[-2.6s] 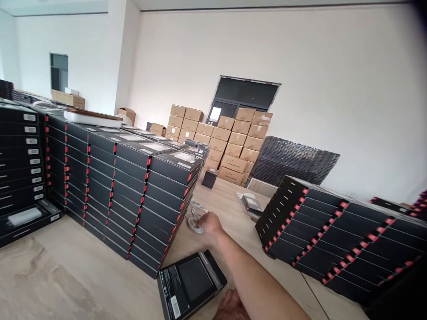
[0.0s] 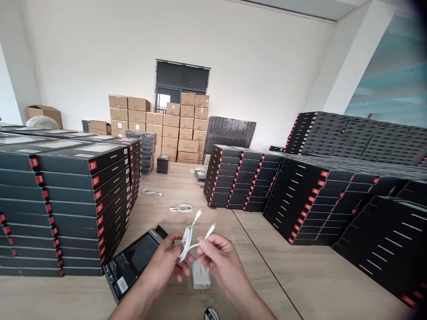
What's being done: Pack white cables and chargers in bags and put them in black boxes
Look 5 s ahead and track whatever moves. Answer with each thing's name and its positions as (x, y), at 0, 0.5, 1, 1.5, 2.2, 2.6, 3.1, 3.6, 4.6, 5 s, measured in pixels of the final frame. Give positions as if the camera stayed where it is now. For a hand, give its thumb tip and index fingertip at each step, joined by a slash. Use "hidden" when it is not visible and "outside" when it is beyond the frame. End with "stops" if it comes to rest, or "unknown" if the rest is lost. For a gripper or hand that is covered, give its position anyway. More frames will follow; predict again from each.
coiled white cable: (187, 243) (207, 243) (207, 241) (210, 245) (208, 241) (206, 240) (206, 244) (206, 248) (204, 252) (199, 249)
left hand: (190, 240)/(187, 240) (195, 240)/(195, 252) (189, 238)/(194, 253) (195, 245)/(200, 260) (202, 254)/(196, 246) (200, 243)/(201, 253) (197, 239)/(196, 250) (201, 243)/(198, 251) (199, 249)/(196, 261) (198, 246)/(196, 259)
right hand: (201, 241)/(199, 247) (214, 228)/(210, 234) (219, 226)/(215, 231) (222, 224)/(217, 228) (212, 229)/(205, 226) (211, 229)/(205, 239) (207, 246)/(203, 259) (210, 234)/(206, 235) (209, 250)/(208, 258) (200, 241)/(199, 248)

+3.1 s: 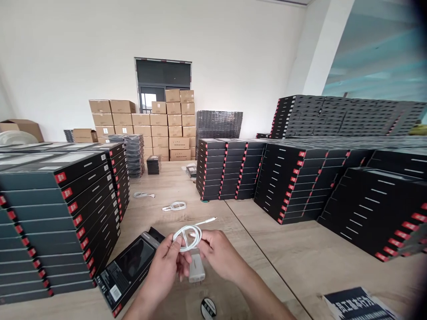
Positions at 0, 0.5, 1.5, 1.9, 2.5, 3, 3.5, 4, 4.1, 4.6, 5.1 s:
clear plastic tray with white charger: (202, 284) (202, 284) (202, 284) (202, 284) (202, 284) (202, 284) (202, 276) (189, 229) (187, 227) (174, 225) (176, 230)
coiled white cable: (187, 237) (188, 241) (185, 246) (184, 243) (185, 241) (201, 247) (218, 242) (203, 238) (199, 238) (180, 237) (185, 248)
left hand: (185, 234)/(187, 244) (190, 237)/(190, 245) (188, 243)/(188, 255) (188, 241)/(188, 254) (189, 247)/(187, 249) (198, 244)/(198, 257) (190, 282)/(185, 288) (190, 239)/(179, 228) (188, 239)/(181, 229) (179, 235)/(174, 231) (183, 235)/(178, 232)
right hand: (197, 239)/(193, 252) (198, 227)/(194, 229) (197, 242)/(199, 250) (188, 236)/(189, 242) (190, 235)/(186, 240) (208, 216)/(200, 223) (220, 208)/(215, 213) (210, 214)/(200, 210) (207, 216)/(199, 210) (197, 227)/(187, 217) (185, 233)/(185, 225)

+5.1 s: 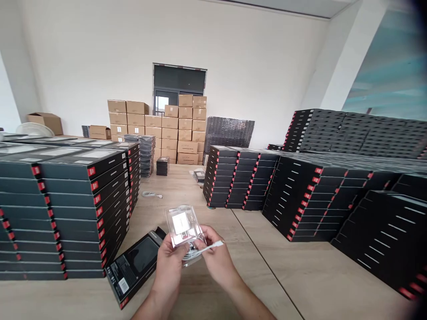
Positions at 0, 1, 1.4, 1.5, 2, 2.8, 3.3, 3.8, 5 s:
clear plastic tray with white charger: (185, 234) (180, 237) (185, 239) (187, 241) (189, 246) (185, 250) (180, 248) (175, 243) (179, 246)
coiled white cable: (192, 253) (188, 255) (192, 258) (191, 259) (192, 265) (190, 270) (186, 267) (180, 262) (182, 265)
left hand: (192, 240)/(186, 236) (187, 243)/(182, 221) (190, 239)/(186, 222) (191, 241)/(187, 222) (194, 250)/(192, 227) (192, 252)/(191, 233) (185, 249)/(184, 230) (179, 247)/(178, 225) (175, 251)/(179, 229)
right hand: (194, 238)/(193, 231) (200, 232)/(206, 227) (200, 232)/(202, 230) (200, 233)/(199, 226) (200, 237)/(192, 227) (198, 238)/(190, 237) (194, 243)/(187, 228) (191, 253)/(185, 222) (202, 233)/(199, 216)

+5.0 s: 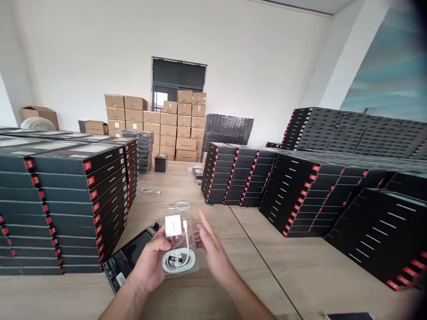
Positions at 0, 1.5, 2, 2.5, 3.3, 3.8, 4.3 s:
black retail box with window: (129, 261) (153, 250) (175, 252) (199, 255) (193, 253) (197, 260) (199, 261)
clear plastic tray with white charger: (176, 241) (194, 224) (198, 233) (203, 225) (191, 257) (191, 258) (192, 264)
coiled white cable: (179, 260) (182, 230) (186, 243) (201, 235) (200, 258) (203, 258) (203, 263)
left hand: (173, 246)/(177, 224) (168, 253)/(173, 215) (178, 265)/(186, 217) (197, 255)/(178, 214) (186, 242)/(180, 218) (177, 239)/(175, 236) (178, 242)/(185, 244)
right hand: (200, 228)/(196, 212) (213, 221)/(214, 209) (207, 238)/(203, 226) (222, 218)/(212, 212) (217, 219)/(212, 213) (206, 238)/(210, 235) (206, 240)/(202, 243)

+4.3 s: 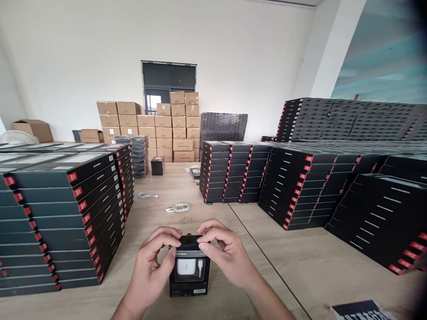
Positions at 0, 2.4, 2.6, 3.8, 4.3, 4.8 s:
black retail box with window: (396, 184) hidden hidden (421, 187) (305, 203) (169, 240)
left hand: (174, 247)/(181, 248) outside (181, 261)/(182, 269) (191, 244)/(187, 250) (192, 240)/(193, 250) (161, 223)/(162, 216)
right hand: (201, 241)/(198, 245) (175, 248)/(173, 251) (181, 251)/(178, 256) (407, 195)/(397, 179) (312, 222)/(303, 203) (181, 250)/(182, 226)

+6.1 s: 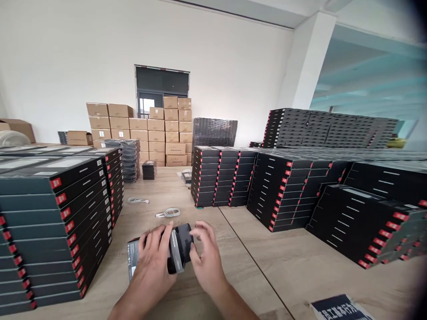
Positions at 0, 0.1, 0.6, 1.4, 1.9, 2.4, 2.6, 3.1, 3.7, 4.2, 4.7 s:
coiled white cable: (170, 212) (170, 212) (170, 212) (166, 212) (168, 225) (174, 248) (176, 248) (174, 244) (179, 240) (178, 249) (174, 249)
black retail box with window: (158, 253) (155, 252) (147, 254) (123, 268) stops
clear plastic tray with white charger: hidden hidden (188, 233) (182, 276) (182, 290) stops
left hand: (164, 262)/(175, 224) (163, 258)/(174, 224) (159, 254)/(165, 225) (185, 296)/(190, 264) (165, 232)/(168, 229) (180, 249)/(180, 255) (182, 250)/(182, 251) (175, 244)/(172, 240) (172, 242)/(172, 260) (172, 241)/(169, 268) (169, 238)/(163, 262)
right hand: (193, 248)/(186, 236) (189, 246)/(180, 244) (206, 224)/(209, 227) (175, 219)/(169, 215) (174, 222)/(169, 225) (184, 230)/(185, 231) (188, 227)/(189, 230) (187, 229)/(188, 232) (190, 227)/(184, 229) (193, 225)/(191, 229) (186, 240)/(180, 242)

